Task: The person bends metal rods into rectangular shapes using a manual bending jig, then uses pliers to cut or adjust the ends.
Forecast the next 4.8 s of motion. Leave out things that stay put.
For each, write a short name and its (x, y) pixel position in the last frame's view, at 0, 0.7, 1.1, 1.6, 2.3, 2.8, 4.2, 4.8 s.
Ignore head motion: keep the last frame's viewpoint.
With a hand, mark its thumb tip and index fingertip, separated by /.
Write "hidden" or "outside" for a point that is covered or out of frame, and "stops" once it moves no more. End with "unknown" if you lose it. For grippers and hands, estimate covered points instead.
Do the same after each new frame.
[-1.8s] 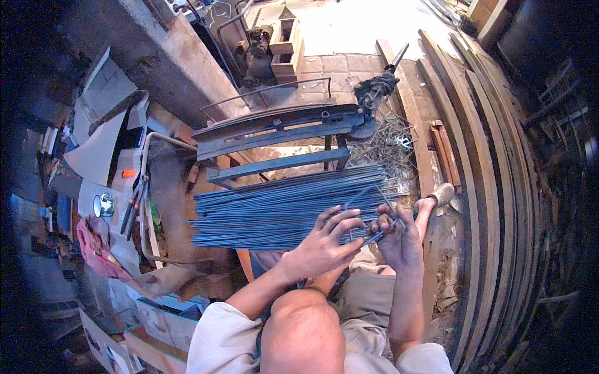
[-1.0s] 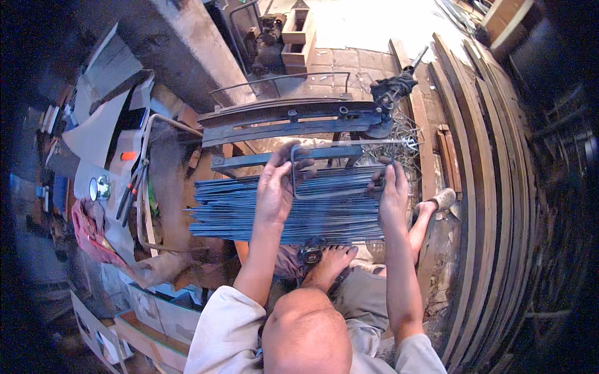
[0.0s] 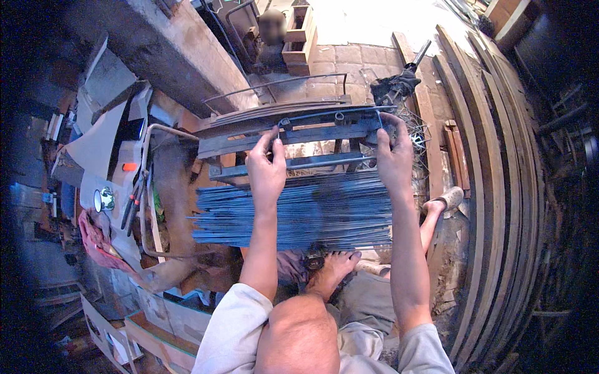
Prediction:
cloth-wrapped bending lever: (400, 83) (400, 83) (400, 83) (400, 83) (400, 83) (382, 79) (426, 152) (433, 156)
left hand: (278, 141)/(277, 129) (283, 145)/(280, 132) (285, 144)/(282, 133) (288, 152)/(280, 134) (370, 169)/(380, 109) (371, 167)/(382, 103) (371, 164)/(359, 107) (379, 163)/(372, 121)
right hand: (382, 131)/(383, 117) (384, 137)/(386, 122) (385, 136)/(392, 115) (383, 140)/(394, 114) (387, 133)/(397, 113) (404, 87)/(392, 66) (434, 176)/(450, 154) (467, 194)/(481, 179)

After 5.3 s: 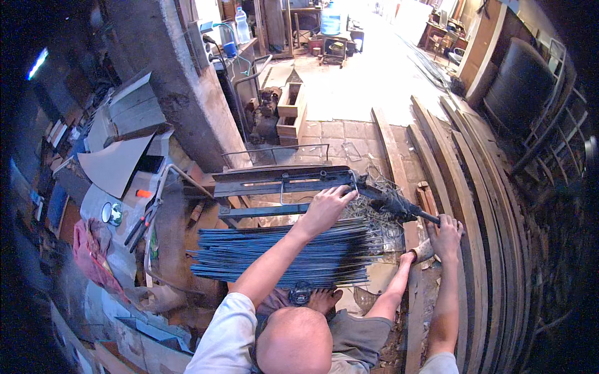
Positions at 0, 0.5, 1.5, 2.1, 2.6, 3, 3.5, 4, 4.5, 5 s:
rectangular bent metal rod: (316, 193) (315, 195) (318, 188) (317, 193) (320, 188) (334, 219) (332, 288) (330, 284) (343, 249) (335, 243)
cloth-wrapped bending lever: (398, 205) (395, 214) (351, 147) stops
left hand: (342, 205)/(355, 192) (341, 212)/(352, 197) (286, 192)/(286, 189) (282, 198)/(284, 194) (277, 199)/(281, 193) (274, 197)/(290, 213) (275, 266)/(276, 288) (256, 273)/(281, 291) (271, 229)/(304, 228) (259, 217)/(294, 214)
right hand: (432, 226)/(440, 220) (426, 237)/(438, 231) (360, 180)/(351, 189) (363, 185)/(353, 194) (362, 192)/(353, 200) (392, 206)/(382, 220) (388, 266)/(398, 261) (399, 255)/(387, 250) (407, 241)/(378, 237) (382, 241)/(377, 235)

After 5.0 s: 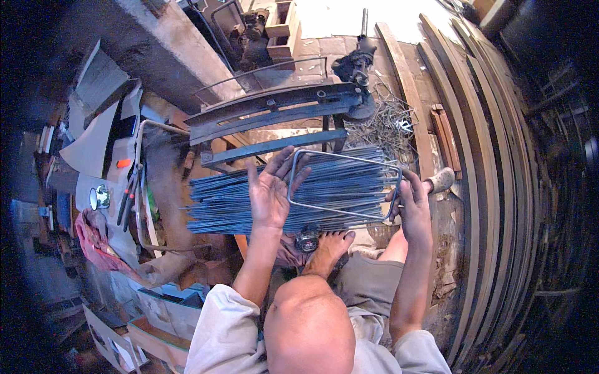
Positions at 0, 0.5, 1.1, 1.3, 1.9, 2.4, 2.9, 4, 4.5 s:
rectangular bent metal rod: (344, 185) (351, 152) (352, 139) (351, 142) (355, 142) (356, 144) (353, 142) (353, 143) (359, 127)
cloth-wrapped bending lever: (359, 62) (359, 62) (359, 62) (359, 62) (362, 63) (414, 128) (414, 137) (380, 66) (380, 66)
left hand: (245, 161)/(290, 149) (315, 162)/(299, 137) (325, 120)/(317, 99) (326, 120)/(319, 106) (327, 123)/(318, 109) (328, 124)/(321, 108) (328, 123)/(319, 108) (326, 121)/(317, 104) (328, 105)/(321, 95)
right hand: (403, 182)/(396, 172) (396, 179)/(399, 168) (383, 163)/(385, 145) (384, 160)/(385, 143) (387, 64)/(366, 53) (429, 138)/(440, 136) (421, 148)/(443, 143) (377, 174)/(377, 165) (394, 139)/(387, 136)

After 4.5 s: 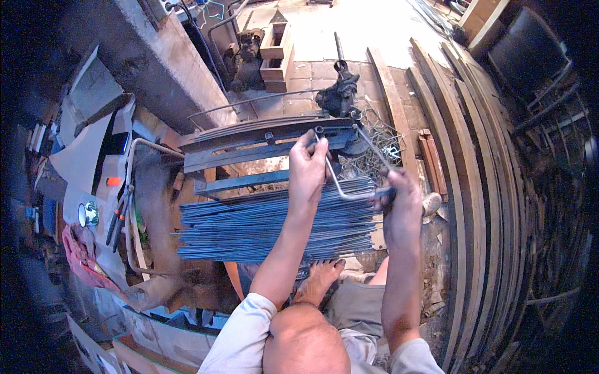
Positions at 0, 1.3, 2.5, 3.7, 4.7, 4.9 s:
rectangular bent metal rod: (354, 164) (335, 189) (338, 221) (333, 229) hidden hidden
left hand: (324, 140)/(316, 128) (303, 187)/(296, 163) (315, 214)/(316, 199) (317, 211)/(322, 203) (359, 255)/(360, 235) (345, 262)/(344, 249)
right hand: (388, 176)/(381, 173) (373, 222)/(370, 216) (366, 247)/(367, 250) (367, 251)/(365, 239) (390, 199)/(397, 194) (320, 232)/(319, 222)

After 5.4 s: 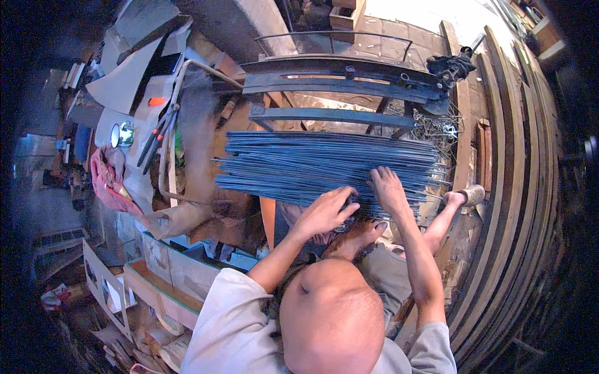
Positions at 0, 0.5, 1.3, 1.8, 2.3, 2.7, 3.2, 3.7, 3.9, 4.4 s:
straight thin metal rod: hidden hidden hidden (382, 183) (397, 185) (378, 177) hidden hidden hidden hidden
left hand: (358, 205)/(354, 192) (256, 282)/(256, 282) (245, 311)/(244, 308) (237, 313)/(233, 313) (327, 187)/(331, 159) (294, 179)/(298, 161) (292, 170)/(296, 156) (252, 165)/(254, 151) (250, 163)/(251, 150) (258, 166)/(255, 152)
right hand: (376, 184)/(374, 171) (373, 190)/(376, 180) (366, 190)/(372, 186) (372, 185)/(385, 186) (412, 191)/(428, 197) (396, 184)/(410, 187) (422, 184)/(436, 177) (450, 185)/(456, 183) (441, 175)/(446, 169) (443, 168)/(447, 164)

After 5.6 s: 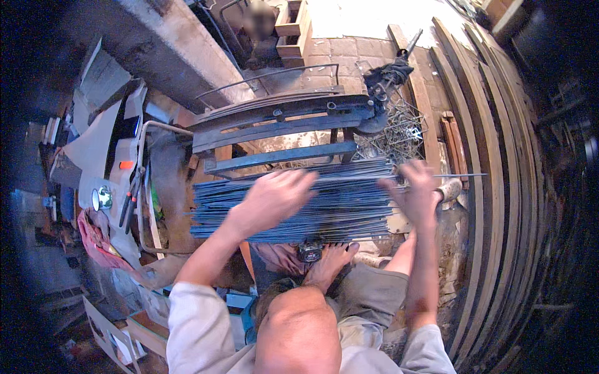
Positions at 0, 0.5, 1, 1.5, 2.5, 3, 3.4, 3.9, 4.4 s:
cloth-wrapped bending lever: (391, 75) (391, 75) (391, 75) (389, 75) (397, 76) (400, 80) (403, 82) (430, 129) (416, 167)
straight thin metal rod: (384, 177) (443, 111) (442, 113) (444, 115) (447, 114) (448, 118) (453, 128) (418, 171) (324, 238)
left hand: (306, 197)/(308, 178) (436, 114)/(437, 110) (436, 118)/(437, 115) (437, 120)/(438, 119) (436, 121)/(435, 120) (436, 124)/(435, 122) (438, 132)/(437, 127) (424, 211)/(426, 181) (338, 228)/(340, 192)
right hand: (380, 181)/(399, 177) (468, 113)/(481, 120) (438, 67)/(435, 62) (416, 69)/(397, 54) (417, 67)/(408, 52) (417, 70)/(413, 56) (423, 77)/(420, 63) (451, 152)/(462, 131) (426, 203)/(447, 184)

